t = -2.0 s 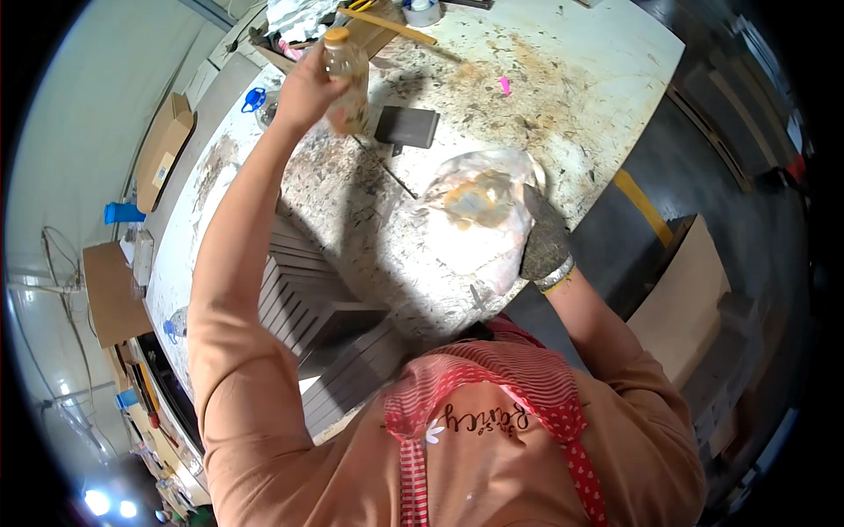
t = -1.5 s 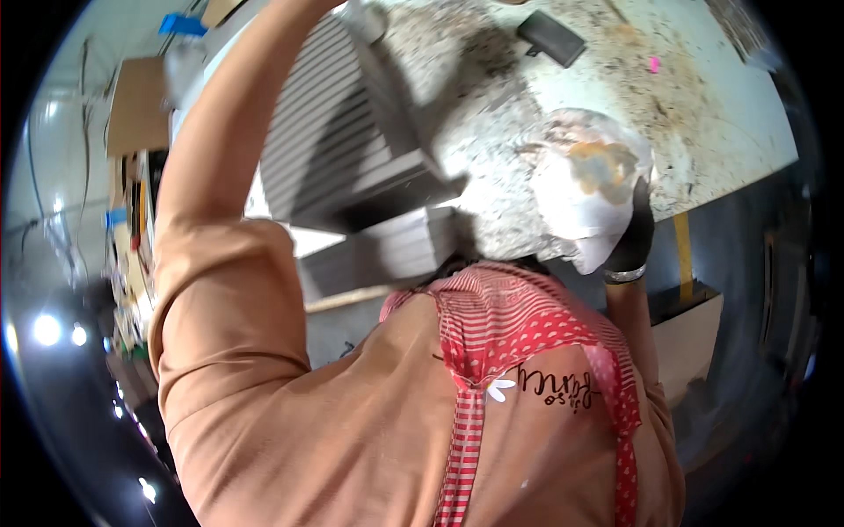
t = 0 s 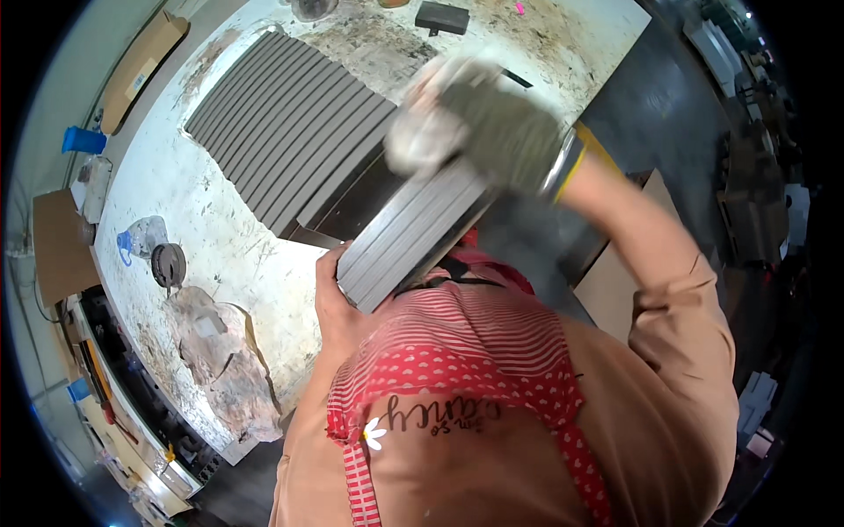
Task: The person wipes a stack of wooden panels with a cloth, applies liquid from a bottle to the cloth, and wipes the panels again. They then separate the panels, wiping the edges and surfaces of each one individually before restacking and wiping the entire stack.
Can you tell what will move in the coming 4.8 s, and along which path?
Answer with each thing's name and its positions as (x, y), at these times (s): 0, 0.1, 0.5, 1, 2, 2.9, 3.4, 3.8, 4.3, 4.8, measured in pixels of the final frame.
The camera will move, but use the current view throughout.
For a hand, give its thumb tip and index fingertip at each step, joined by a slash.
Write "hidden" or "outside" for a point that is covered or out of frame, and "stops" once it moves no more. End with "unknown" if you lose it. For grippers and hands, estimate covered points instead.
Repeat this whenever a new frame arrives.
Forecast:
stained white wiping cloth: (433, 121) (507, 94) (404, 148) (538, 110) (402, 159) (419, 146) (538, 132) (515, 130) (367, 179) (331, 293)
small stack of gray wooden panels: (411, 235) (417, 226) (392, 238) (423, 225) (384, 260) (399, 230) (412, 211) (410, 221) (355, 281) (441, 169)
left hand: (392, 282)/(348, 243) (391, 283)/(344, 244) (389, 277)/(339, 239) (404, 277)/(355, 243) (393, 270)/(352, 238) (404, 265)/(344, 218) (399, 267)/(341, 222) (388, 286)/(333, 243) (389, 293)/(335, 256) (388, 321)/(366, 286)
right hand: (461, 130)/(426, 103) (504, 107)/(475, 76) (413, 159)/(418, 164) (529, 110)/(523, 90) (427, 190)/(405, 167) (418, 200)/(394, 171) (542, 149)/(527, 115) (530, 117)/(520, 102) (448, 165)/(396, 145) (371, 291)/(346, 287)

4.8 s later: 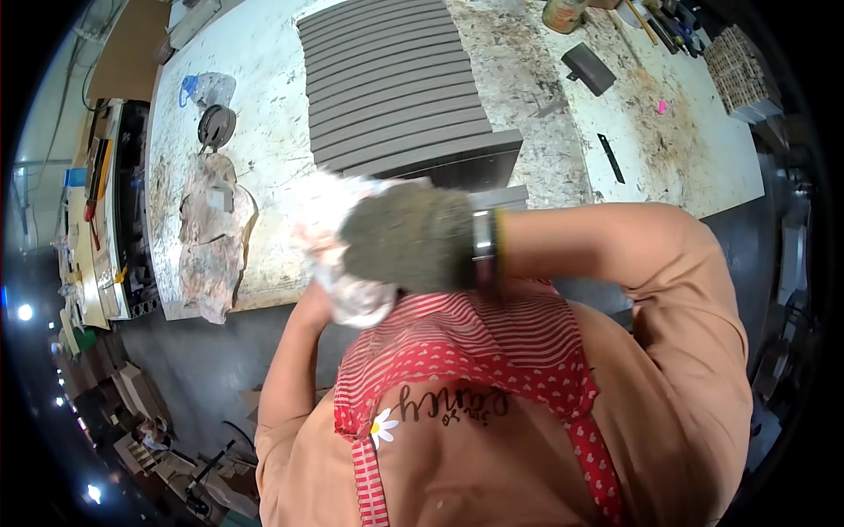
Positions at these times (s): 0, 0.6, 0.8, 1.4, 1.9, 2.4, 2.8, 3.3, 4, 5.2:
stained white wiping cloth: (336, 244) (571, 116) (512, 96) (482, 125) (586, 124) stops
small stack of gray wooden panels: (498, 199) (437, 222) (454, 222) (442, 224) (431, 202) (426, 218) hidden hidden hidden hidden
large stack of gray wooden panels: (396, 90) (396, 90) (396, 90) (396, 90) (396, 90) (400, 109) (412, 120) (413, 135) (383, 148) (460, 111)
left hand: (369, 292)/(370, 253) (390, 277)/(341, 189) (408, 283)/(383, 178) (401, 263)/(390, 185) (341, 228)/(308, 177) (295, 184)/(329, 168) (281, 31)/(299, 29) (292, 46)/(318, 38) (292, 57)/(322, 54) (316, 50)/(338, 40)
right hand: (369, 266)/(351, 249) (589, 102)/(592, 78) (539, 107)/(532, 62) (532, 160)/(516, 146) (532, 147)/(525, 116) (513, 107)/(499, 95) outside outside (516, 44)/(489, 44) (520, 40)/(513, 27)

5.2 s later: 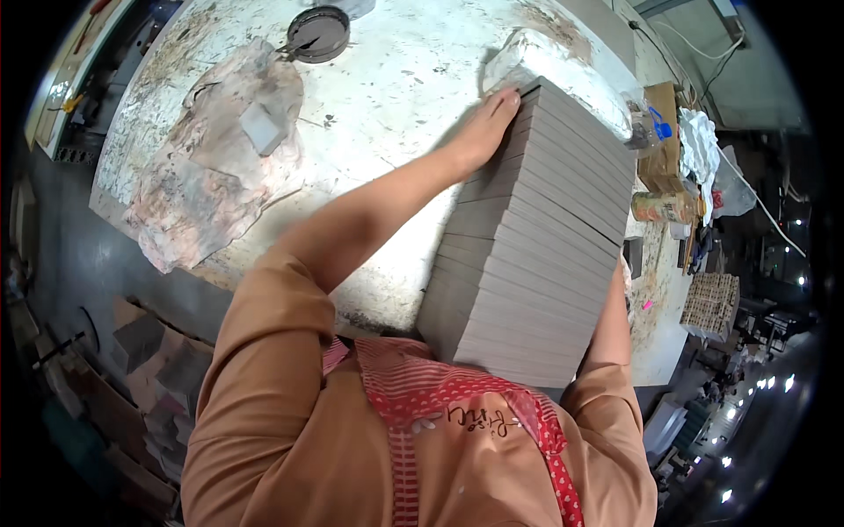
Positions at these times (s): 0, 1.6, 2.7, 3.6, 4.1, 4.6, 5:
large stack of gray wooden panels: (541, 231) (528, 273) (471, 249) (485, 201) (488, 204) (491, 194) (467, 172)
left hand: (513, 89)/(515, 85) (427, 367)/(480, 327) (338, 347)/(336, 252) (410, 322)/(411, 269) (421, 167)/(441, 169) unknown
right hand: (622, 220)/(622, 200) (638, 158)/(641, 135) (578, 118)/(571, 88) (657, 143)/(653, 119) (585, 192)/(561, 160) (584, 142)/(584, 128) (565, 106)/(545, 94)

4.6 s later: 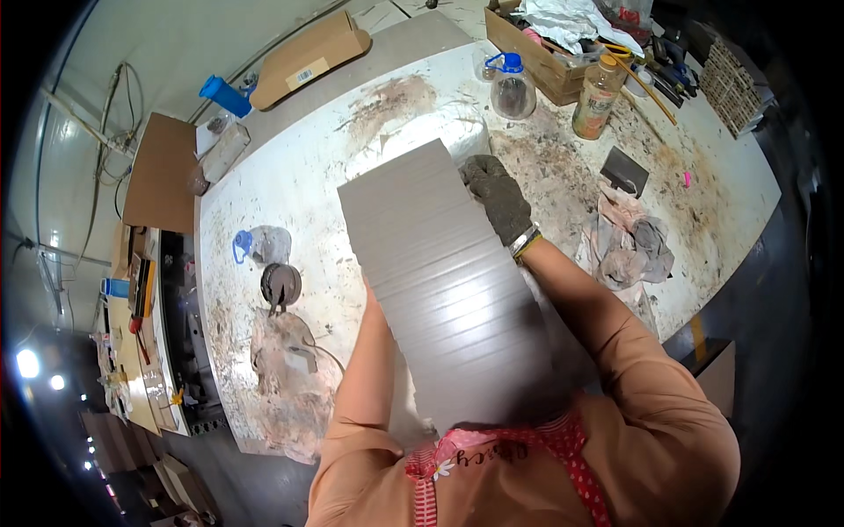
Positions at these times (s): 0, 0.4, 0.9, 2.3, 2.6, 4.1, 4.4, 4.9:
large stack of gray wooden panels: (448, 283) (444, 267) (446, 250) (452, 241) (452, 255) (452, 255) (447, 251) (447, 245)
right hand: (464, 176)/(460, 160) (449, 148)/(433, 156) (460, 161)/(456, 145) (419, 118)/(430, 87) (493, 122)/(483, 103) (486, 177)/(482, 147) (416, 140)/(432, 101) (438, 130)/(458, 101)

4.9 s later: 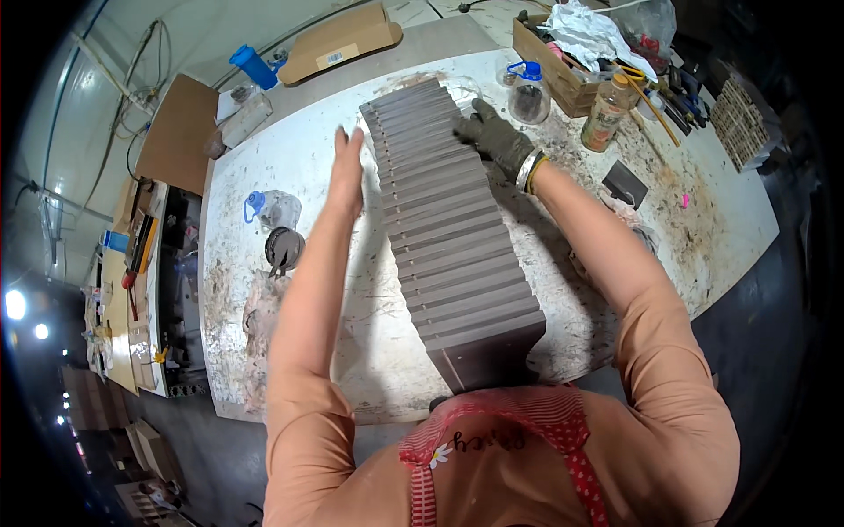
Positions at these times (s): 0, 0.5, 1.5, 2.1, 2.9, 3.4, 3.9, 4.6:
large stack of gray wooden panels: (448, 231) (455, 235) (457, 268) (455, 253) (447, 242) (460, 226) stops
small gray scraper card: (291, 326) (291, 326) (291, 326) (291, 326) (291, 326) (291, 326) (294, 314) (264, 298)
left hand: (366, 125)/(344, 122) (414, 103)/(402, 88) (414, 333)/(386, 292) (449, 349)/(401, 310) (457, 353)/(430, 319) (323, 352)/(307, 332) (292, 327)/(284, 306) (262, 311)/(257, 302)
right hand: (453, 123)/(473, 102) (437, 123)/(457, 102) (536, 280)/(530, 244) (493, 346)/(494, 328) (544, 269)/(549, 223) (459, 364)/(441, 320) (325, 397)/(324, 375) (258, 269)/(268, 271)

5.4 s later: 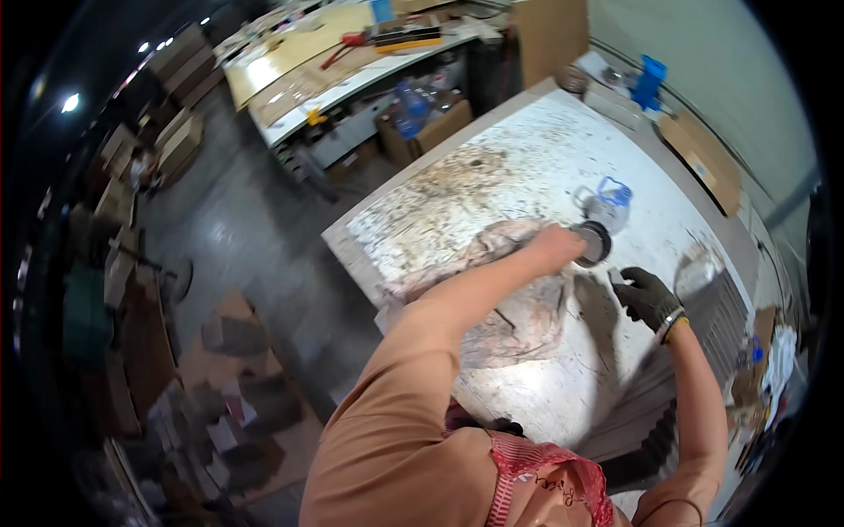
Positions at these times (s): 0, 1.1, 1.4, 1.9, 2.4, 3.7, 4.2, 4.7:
small gray scraper card: (616, 278) (622, 241) (612, 237) (623, 248) (620, 253) (611, 236) (612, 250) (612, 251)
left hand: (572, 249)/(571, 248) (566, 234)/(564, 244) (572, 235)/(569, 243) (576, 231)/(576, 240) (572, 233)/(574, 241) (567, 233)/(565, 241) (576, 241)/(578, 247) (577, 239)/(580, 245)
right hand: (618, 286)/(620, 276) (625, 252)/(632, 237) (616, 250)/(620, 231) (635, 239)/(621, 246) (633, 243)/(621, 247) (614, 252)/(618, 235) (627, 244)/(611, 249) (625, 247)/(611, 251)

